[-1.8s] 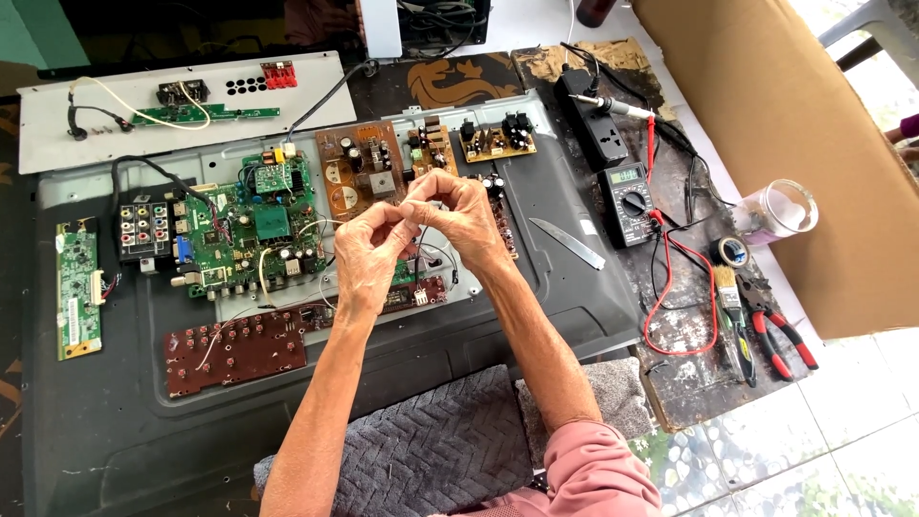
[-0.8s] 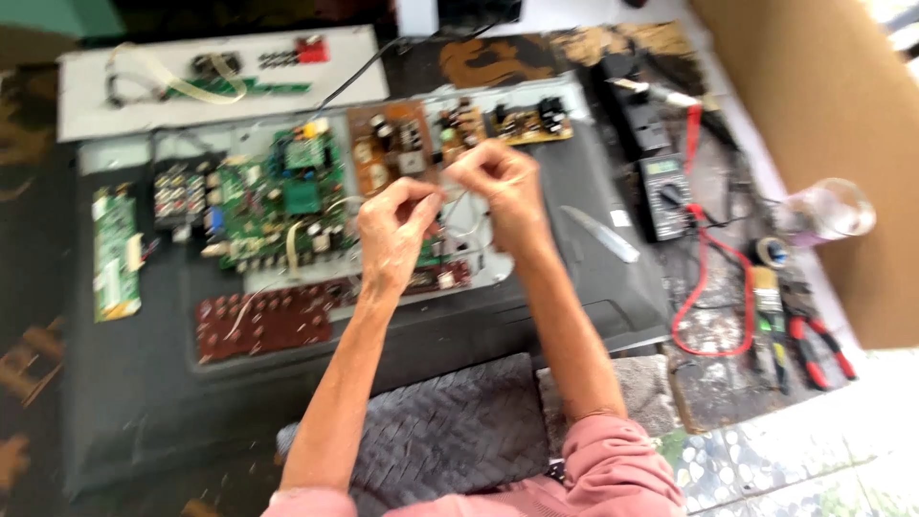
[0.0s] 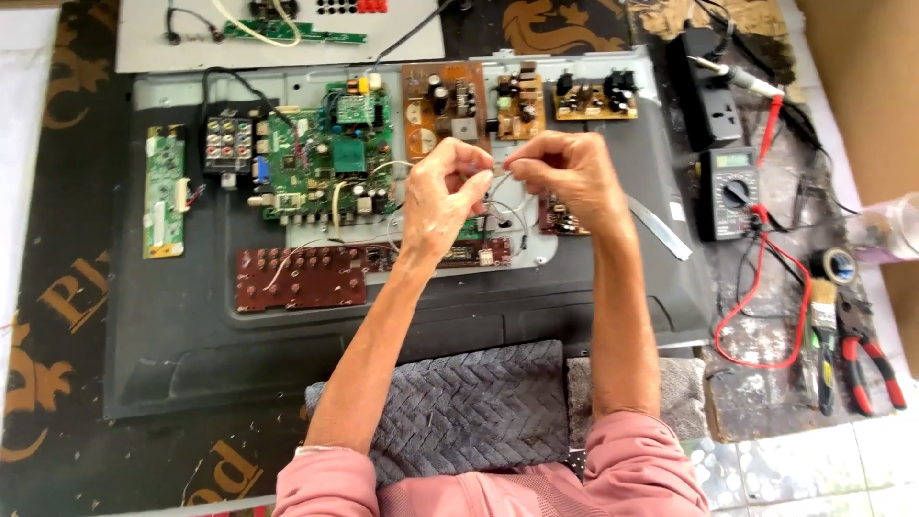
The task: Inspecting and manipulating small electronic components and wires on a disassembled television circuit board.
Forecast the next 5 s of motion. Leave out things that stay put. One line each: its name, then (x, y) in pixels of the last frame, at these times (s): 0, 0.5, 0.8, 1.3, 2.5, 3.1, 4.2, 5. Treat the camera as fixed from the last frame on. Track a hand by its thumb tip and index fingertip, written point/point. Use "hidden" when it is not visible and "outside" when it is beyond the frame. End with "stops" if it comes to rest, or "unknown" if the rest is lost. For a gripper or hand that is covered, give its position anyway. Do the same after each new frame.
thin brown wire: (495, 184) (492, 196) (491, 194) (488, 188) (491, 187) (477, 193) (469, 200) (467, 199)
left hand: (489, 175)/(491, 161) (503, 180)/(496, 180) (505, 182)/(496, 181) (502, 182)/(500, 171) (440, 189)/(428, 188) (413, 188)/(419, 201) (425, 159)/(418, 170) (458, 186)/(444, 191)
right hand: (506, 170)/(510, 164) (487, 169)/(495, 169) (489, 163)/(496, 164) (480, 159)/(495, 161) (500, 164)/(516, 167) (484, 170)/(496, 173) (467, 195)/(461, 188) (460, 183)/(449, 180)

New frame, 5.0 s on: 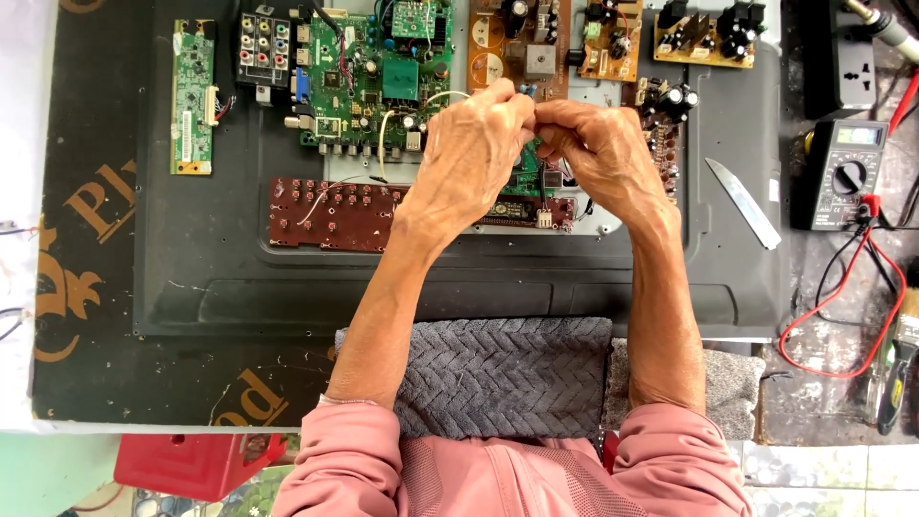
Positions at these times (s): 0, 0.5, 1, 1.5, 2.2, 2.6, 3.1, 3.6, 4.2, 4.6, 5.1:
thin brown wire: (538, 148) (547, 163) (558, 168) (554, 170) (579, 132) (587, 122) (559, 154) (582, 130) (568, 141) (563, 146) (572, 141)
left hand: (531, 131)/(514, 135) (512, 130)/(497, 155) (504, 189)/(494, 195) (503, 210)/(499, 199) (508, 215)/(510, 203) (512, 215)/(512, 205) (513, 211)/(511, 202) (513, 168)/(519, 172) (488, 122)/(489, 122) (504, 183)/(520, 137) (509, 209)/(510, 153)
right hand: (537, 129)/(523, 123) (549, 146)/(547, 145) (560, 150)/(557, 157) (552, 149)/(551, 156) (604, 164)/(607, 171) (589, 154)/(603, 155) (570, 158)/(579, 159) (608, 121)/(607, 120) (568, 158)/(567, 148) (564, 157)/(563, 149) (596, 135)/(590, 133)

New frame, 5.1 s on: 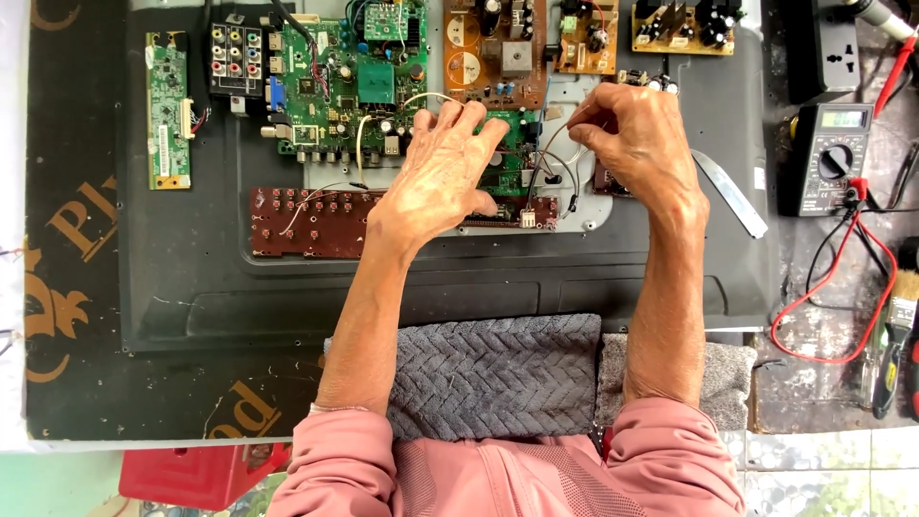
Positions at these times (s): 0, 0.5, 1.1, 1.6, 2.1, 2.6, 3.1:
left hand: (493, 210)/(490, 154) (497, 215)/(483, 169) (494, 218)/(485, 161) (495, 218)/(491, 158) (504, 220)/(494, 150) (492, 214)/(505, 133) (491, 216)/(502, 138)
right hand: (575, 132)/(570, 131) (601, 137)/(609, 139) (595, 116)/(592, 124) (749, 118)/(743, 124) outside outside (908, 357)/(915, 339)

